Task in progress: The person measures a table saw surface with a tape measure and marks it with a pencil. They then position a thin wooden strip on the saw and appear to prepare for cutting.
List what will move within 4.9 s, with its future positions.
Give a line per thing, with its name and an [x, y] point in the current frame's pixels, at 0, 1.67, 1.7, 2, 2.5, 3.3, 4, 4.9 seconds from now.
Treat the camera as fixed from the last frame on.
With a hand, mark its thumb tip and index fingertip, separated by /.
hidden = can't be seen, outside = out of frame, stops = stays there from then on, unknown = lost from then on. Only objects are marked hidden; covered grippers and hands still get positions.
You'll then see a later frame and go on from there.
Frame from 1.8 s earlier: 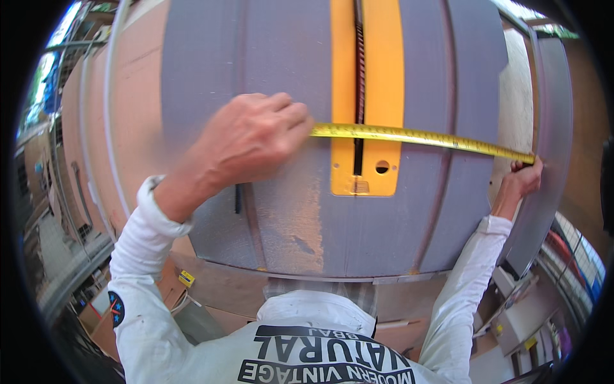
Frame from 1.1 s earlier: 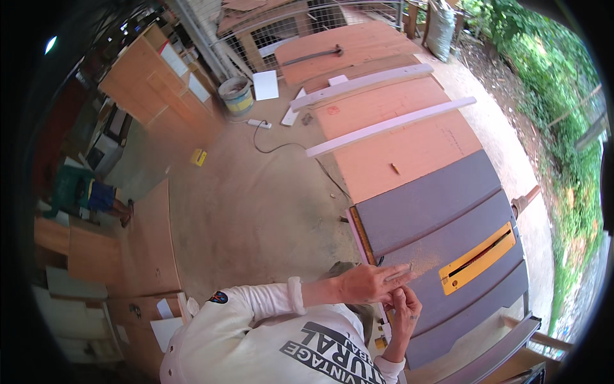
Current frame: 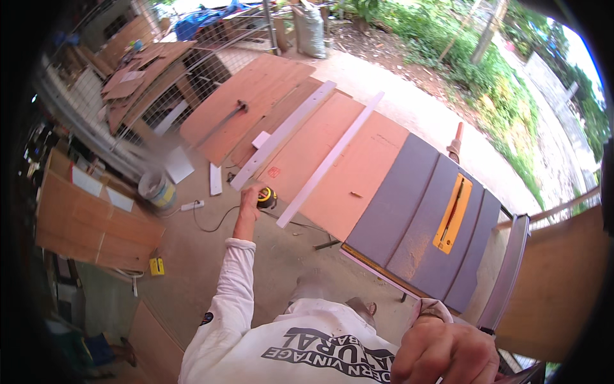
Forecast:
yellow and black tape measure: [266, 198] [282, 155] stops
short brown pencil: [356, 195] [350, 191] [346, 184] [303, 148] [305, 147] stops
left hand: [265, 182]/[265, 185] [347, 190]/[347, 187] [344, 186]/[343, 184] [307, 146]/[303, 143] [317, 155]/[317, 150] [335, 195]/[338, 189] [256, 269]/[257, 262] [285, 271]/[287, 263]
right hand: outside outside outside [361, 344]/[348, 332] [372, 289]/[364, 285] [325, 303]/[322, 300] [309, 357]/[306, 354] [302, 358]/[301, 356]

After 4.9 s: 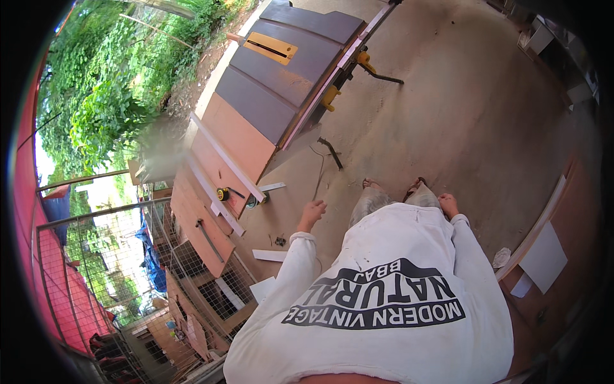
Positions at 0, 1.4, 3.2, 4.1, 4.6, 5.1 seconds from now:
thin white-faced wooden strip: [225, 158] [225, 158] [235, 150] [212, 149] [273, 173] [285, 184]
left hand: [324, 202]/[322, 199] [339, 135]/[333, 133] [246, 160]/[248, 164] [233, 151]/[232, 154] [328, 211]/[323, 211] [325, 224]/[320, 225]
right hand: [437, 196]/[437, 197] [462, 166]/[461, 167] [446, 147]/[447, 151] [391, 115]/[390, 117] [223, 152]/[204, 145] [235, 157]/[208, 134]

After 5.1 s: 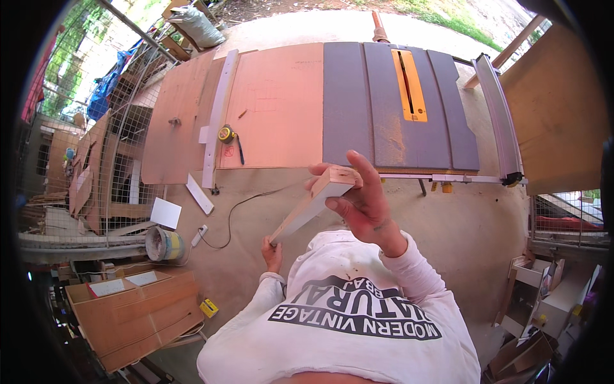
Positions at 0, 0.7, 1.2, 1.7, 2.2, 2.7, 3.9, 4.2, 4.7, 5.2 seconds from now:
thin white-faced wooden strip: [302, 213] [267, 210] [330, 183] [334, 163] [428, 197] [416, 208] [404, 184] [410, 154] [413, 138] [411, 135]
left hand: [279, 243]/[274, 239] [205, 217]/[183, 218] [237, 179]/[240, 157] [309, 139]/[328, 125] [424, 205]/[429, 181] [336, 216]/[336, 217] [332, 187]/[338, 170] [343, 163]/[347, 147] [353, 138]/[357, 124] [354, 134]/[354, 125]
right hand: [329, 203]/[340, 154] [409, 199]/[411, 188] [419, 224]/[411, 225] [390, 213]/[391, 199] [424, 195]/[418, 201] [450, 191]/[456, 211] [471, 185]/[468, 183] [469, 154]/[467, 154] [484, 150]/[486, 143] [481, 146]/[482, 140]

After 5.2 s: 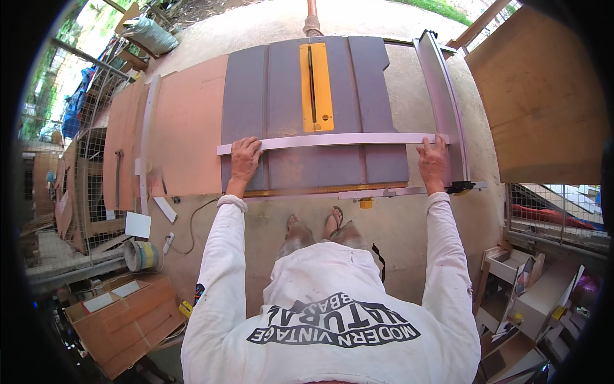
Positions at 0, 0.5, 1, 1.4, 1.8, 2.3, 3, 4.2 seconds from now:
thin white-faced wooden strip: [333, 139] [337, 134] [329, 135] [328, 131] [328, 133] [330, 187] [284, 223] [326, 160]
left hand: [258, 152]/[256, 143] [256, 147]/[256, 138] [267, 148]/[264, 141] [289, 145]/[285, 132] [277, 146]/[279, 131] [242, 205]/[245, 202] [255, 235]/[260, 232] [229, 170]/[238, 172]
right hand: [419, 146]/[421, 138] [416, 138]/[415, 134] [417, 135]/[417, 129] [416, 147]/[415, 128] [410, 150]/[409, 130] [383, 180]/[387, 170] [268, 261]/[272, 247] [387, 162]/[384, 150]

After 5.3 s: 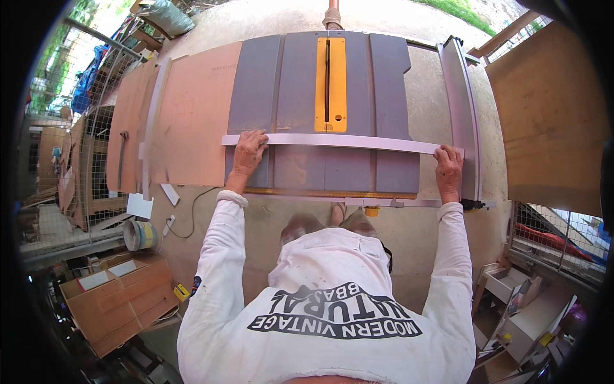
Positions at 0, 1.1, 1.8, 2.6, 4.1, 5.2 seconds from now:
thin white-faced wooden strip: [343, 141] [346, 123] [348, 122] [354, 118] [351, 115] [351, 111]
left hand: [266, 146]/[265, 138] [274, 133]/[274, 125] [274, 125]/[274, 121] [270, 120]/[270, 116] [272, 118]/[273, 111] [275, 118]/[276, 109]
right hand: [437, 155]/[439, 152] [398, 153]/[402, 134] [403, 133]/[403, 123] [402, 127]/[398, 120] [405, 124]/[402, 114] [406, 121]/[402, 111]

